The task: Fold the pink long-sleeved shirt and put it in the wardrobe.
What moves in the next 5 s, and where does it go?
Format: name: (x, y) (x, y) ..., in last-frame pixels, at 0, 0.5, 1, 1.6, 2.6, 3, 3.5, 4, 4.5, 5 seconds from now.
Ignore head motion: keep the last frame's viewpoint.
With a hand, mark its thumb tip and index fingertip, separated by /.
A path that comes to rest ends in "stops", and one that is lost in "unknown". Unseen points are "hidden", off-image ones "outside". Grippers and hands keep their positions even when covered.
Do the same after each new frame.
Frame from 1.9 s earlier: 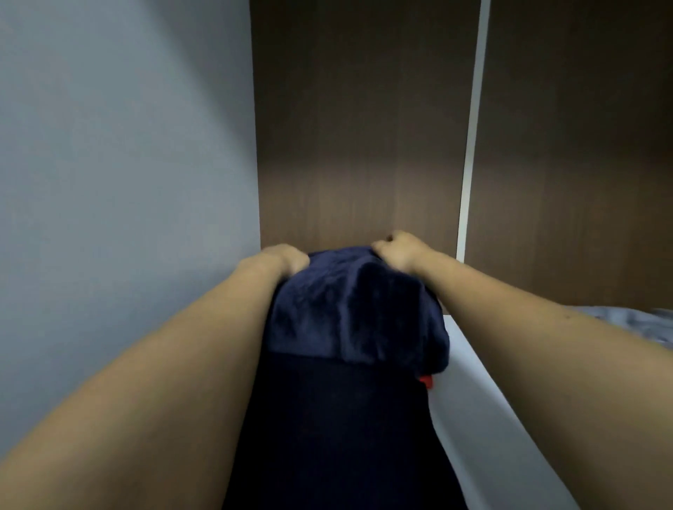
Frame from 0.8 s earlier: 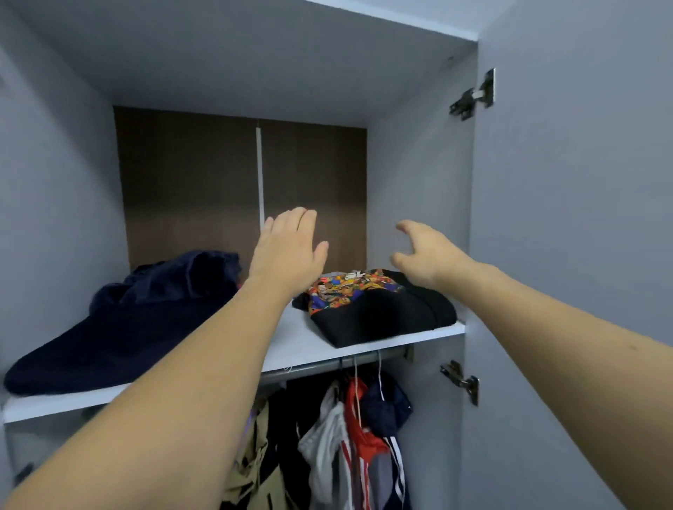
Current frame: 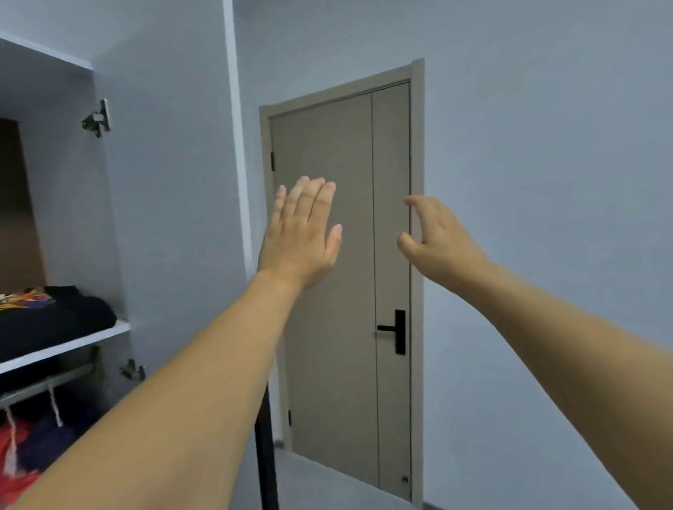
left hand: (334, 227)/(326, 184) (474, 269)/(471, 245) (638, 300)/(638, 279) outside outside outside outside outside outside outside
right hand: (403, 231)/(407, 196) (534, 284)/(538, 263) outside outside outside outside outside outside outside outside

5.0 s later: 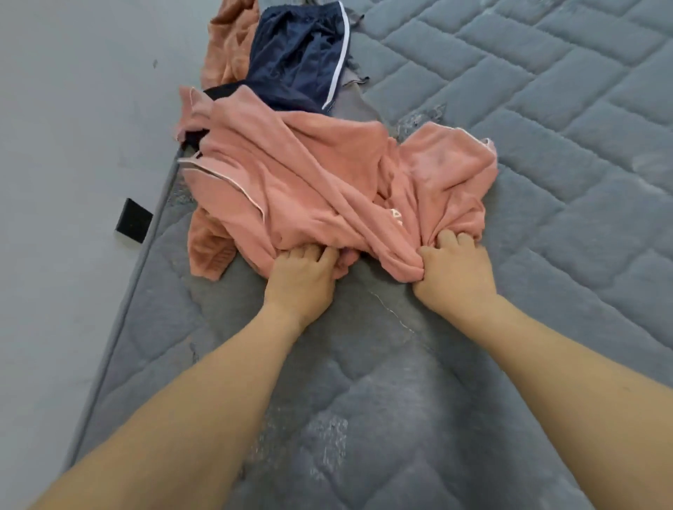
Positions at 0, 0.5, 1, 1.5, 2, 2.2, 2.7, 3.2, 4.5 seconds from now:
pink long-sleeved shirt: (336, 189) outside outside outside outside outside hidden outside outside
left hand: (326, 273)/(324, 258) outside (449, 454)/(438, 421) (460, 443)/(422, 424) (328, 487)/(320, 491) (256, 459)/(256, 462) outside outside outside
right hand: (421, 275)/(425, 260) outside outside (672, 439)/outside (459, 421)/(428, 339) (390, 414)/(385, 397) (305, 329)/(309, 345) outside (627, 316)/(622, 299)

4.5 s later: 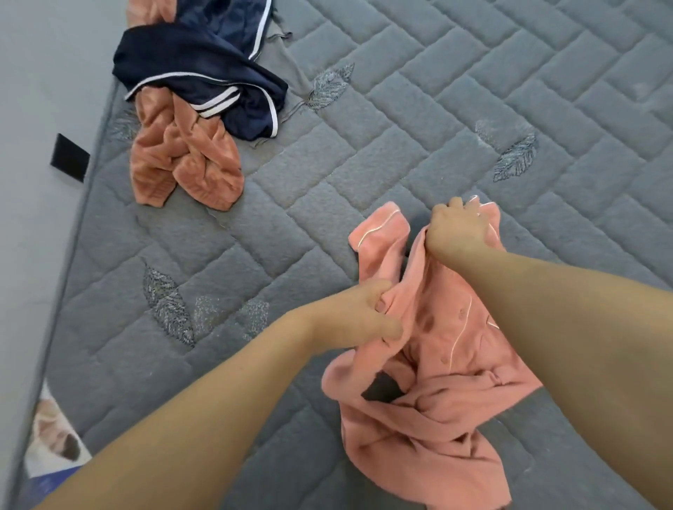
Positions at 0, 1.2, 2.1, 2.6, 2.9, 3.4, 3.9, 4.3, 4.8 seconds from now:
pink long-sleeved shirt: (436, 352) (412, 331) (433, 276) (431, 255) (435, 243) (427, 267) (432, 265) (514, 304) (479, 293)
left hand: (396, 333)/(400, 317) (68, 299)/(36, 290) (400, 120)/(388, 125) (403, 156)/(384, 132) (399, 164)/(381, 139) (407, 159)/(389, 131) (400, 379)/(388, 378) (651, 501)/(630, 488) (455, 387)/(455, 396)
right hand: (441, 225)/(445, 216) (405, 192)/(410, 179) (501, 132)/(500, 131) (451, 147)/(469, 132) (450, 152)/(465, 141) (456, 163)/(479, 133) (456, 274)/(479, 276) (596, 334)/(595, 336) (545, 386)/(562, 371)

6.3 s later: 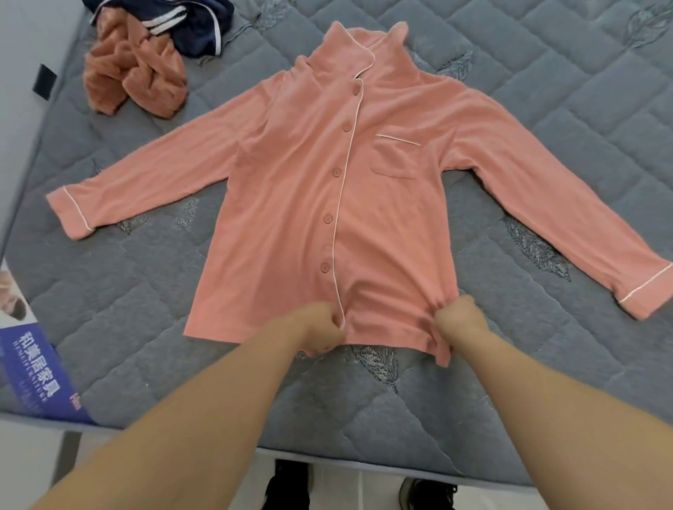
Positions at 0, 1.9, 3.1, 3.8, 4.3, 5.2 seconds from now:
pink long-sleeved shirt: (334, 200) (375, 188) (353, 156) (349, 171) (346, 195) (345, 195)
left hand: (339, 336)/(335, 335) (492, 187)/(475, 156) (335, 65)/(326, 63) (320, 51)/(330, 41) (337, 98)/(332, 79) (334, 116)/(325, 88)
right hand: (447, 321)/(462, 313) (632, 239)/(657, 271) (395, 67)/(404, 69) (401, 52)/(401, 49) (369, 111)/(378, 89) (369, 117)/(380, 90)

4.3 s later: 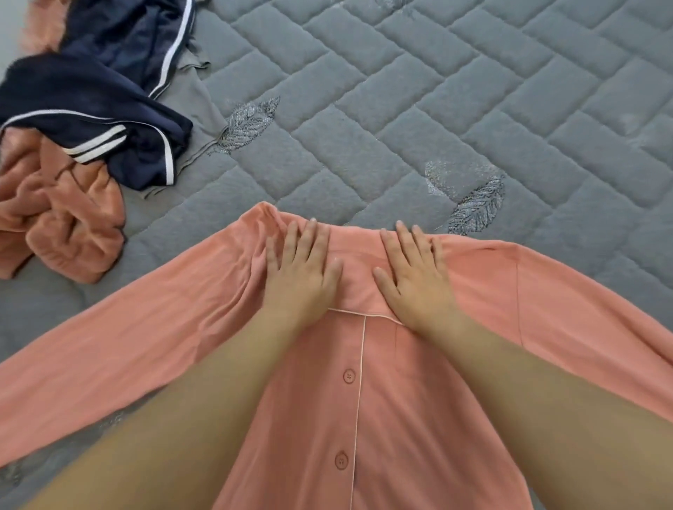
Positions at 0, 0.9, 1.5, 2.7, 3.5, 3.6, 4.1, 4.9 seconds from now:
pink long-sleeved shirt: (355, 405) (353, 404) (208, 390) (344, 395) (400, 398) (400, 398) (486, 410) (352, 410)
left hand: (334, 254)/(325, 221) (330, 271)/(315, 231) outside (469, 336)/(459, 310) (647, 413)/(636, 390) outside outside (406, 317)/(422, 334)
right hand: (378, 268)/(386, 232) (378, 272)/(388, 232) outside (477, 242)/(478, 245) outside outside outside (455, 218)/(473, 244)

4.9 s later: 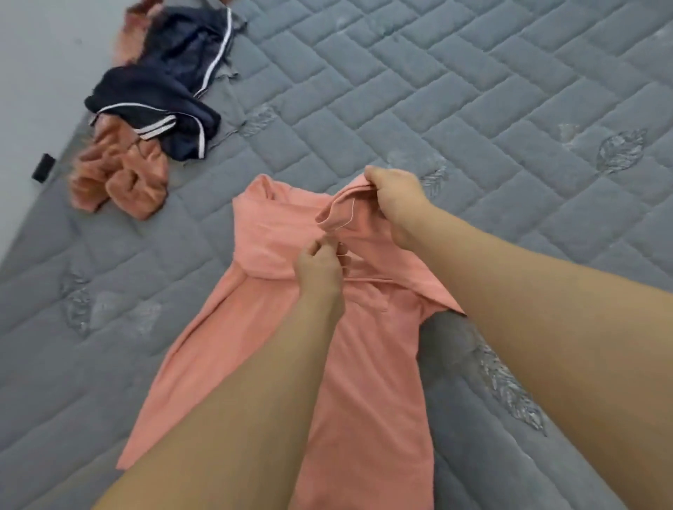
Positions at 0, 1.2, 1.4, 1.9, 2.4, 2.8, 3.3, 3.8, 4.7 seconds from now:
pink long-sleeved shirt: (316, 331) (325, 317) (334, 296) (339, 245) (341, 247) (345, 265) (353, 269) (351, 265) (364, 259)
left hand: (335, 236)/(340, 243) (233, 367)/(235, 372) (209, 304)/(219, 297) (248, 236)/(225, 237) (232, 269)/(226, 267) (230, 254)/(229, 263) (242, 301)/(252, 297) (214, 296)/(213, 282) (195, 284)/(192, 279)
right hand: (364, 171)/(367, 183) (360, 430)/(363, 434) (413, 352)/(402, 352) (422, 258)/(443, 272) (449, 313)/(450, 310) (446, 284)/(460, 298) (431, 330)/(432, 335) (474, 371)/(474, 368) (312, 271)/(329, 244)

